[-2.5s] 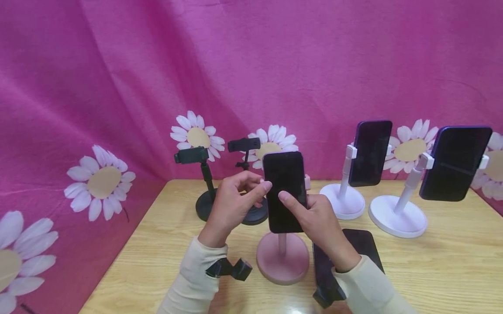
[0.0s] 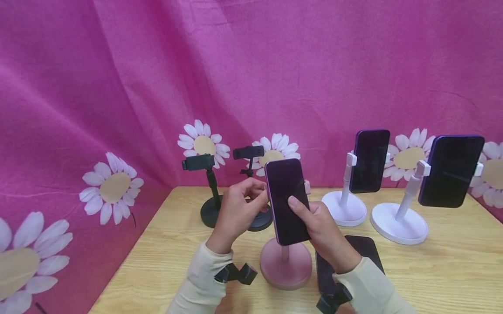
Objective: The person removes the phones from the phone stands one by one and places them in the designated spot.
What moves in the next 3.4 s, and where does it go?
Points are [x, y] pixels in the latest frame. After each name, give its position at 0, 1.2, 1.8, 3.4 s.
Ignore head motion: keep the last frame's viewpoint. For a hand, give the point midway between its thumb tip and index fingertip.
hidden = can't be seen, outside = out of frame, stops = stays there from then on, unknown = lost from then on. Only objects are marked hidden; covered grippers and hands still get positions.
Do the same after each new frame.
pink-edged phone: [288, 201] [340, 228] [406, 262] [408, 277]
pink phone stand: [285, 249] [286, 238] stops
right hand: [288, 203] [336, 229] [398, 252] [410, 277]

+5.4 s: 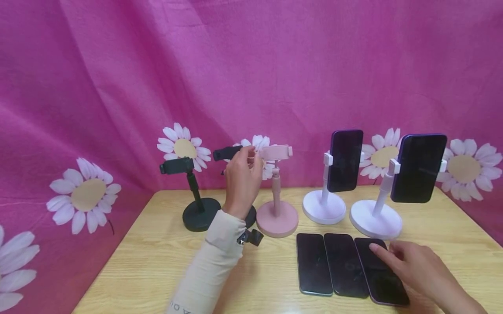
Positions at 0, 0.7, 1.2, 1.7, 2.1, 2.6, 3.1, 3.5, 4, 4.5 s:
blue-edged phone: [345, 160] [345, 160] [345, 160] [336, 159] [321, 162] [279, 197] [255, 219] [248, 224] [244, 220] [246, 220]
white phone stand: [325, 189] [325, 189] [326, 191] [324, 194] [324, 204] [278, 243] [259, 262] [253, 266] [246, 261] [246, 260]
left hand: [263, 151] [318, 156] [321, 158] [310, 156] [294, 160] [264, 190] [242, 212] [234, 219] [233, 215] [233, 213]
right hand: [369, 246] [356, 163] [344, 161] [342, 160] [332, 164] [292, 199] [271, 219] [264, 225] [260, 220] [250, 228]

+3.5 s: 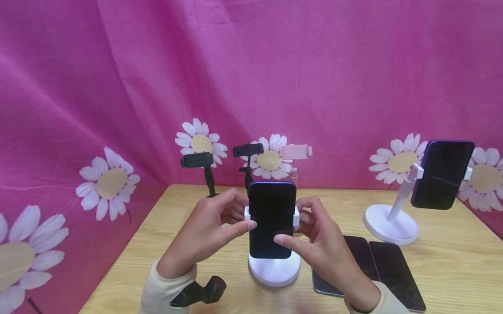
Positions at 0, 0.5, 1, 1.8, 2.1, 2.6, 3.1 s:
blue-edged phone: [272, 220] [267, 215] [268, 215] [272, 211] [272, 210] [272, 217] [262, 229]
white phone stand: [274, 262] [267, 256] [266, 256] [269, 253] [270, 253] [264, 259] [277, 265]
left hand: [256, 214] [254, 210] [254, 208] [253, 206] stops
right hand: [286, 221] [280, 217] [270, 225] [273, 222] [273, 223] [275, 225] [266, 235]

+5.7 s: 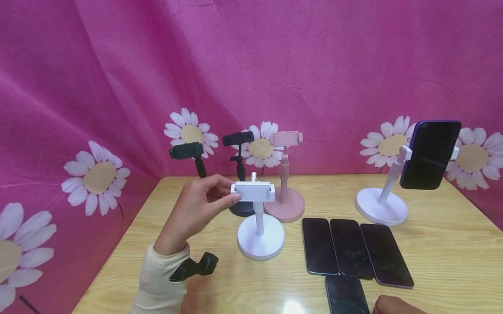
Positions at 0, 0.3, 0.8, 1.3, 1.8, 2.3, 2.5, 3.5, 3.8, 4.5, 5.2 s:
large blue-edged phone: [431, 155] [431, 155] [431, 155] [431, 155] [431, 155] [431, 155] [432, 155] [371, 177] [330, 209] [285, 252] [282, 250]
white phone stand: [389, 185] [389, 185] [389, 185] [389, 185] [389, 185] [388, 192] [388, 192] [346, 226] [316, 258] [281, 302] [275, 299]
left hand: [242, 192] [242, 192] [244, 176] [356, 172] [383, 152] unknown

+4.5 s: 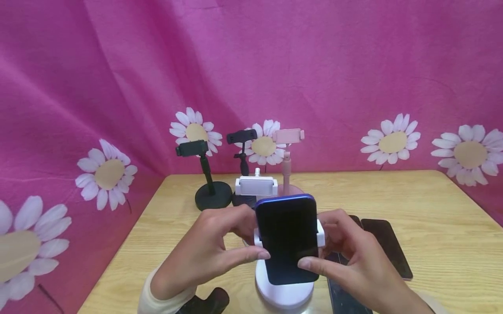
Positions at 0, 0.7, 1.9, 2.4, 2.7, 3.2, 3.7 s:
large blue-edged phone: [288, 239] [285, 239] [285, 248] [289, 252] [288, 250] [289, 258] [281, 263]
white phone stand: [284, 289] [277, 289] [277, 295] [276, 296] [275, 297] [263, 291] [257, 290]
left hand: [269, 240] [267, 238] [264, 252] [255, 256] [253, 254] [255, 255] [263, 253]
right hand: [306, 236] [297, 239] [279, 245] [281, 249] [283, 246] [286, 255] [278, 258]

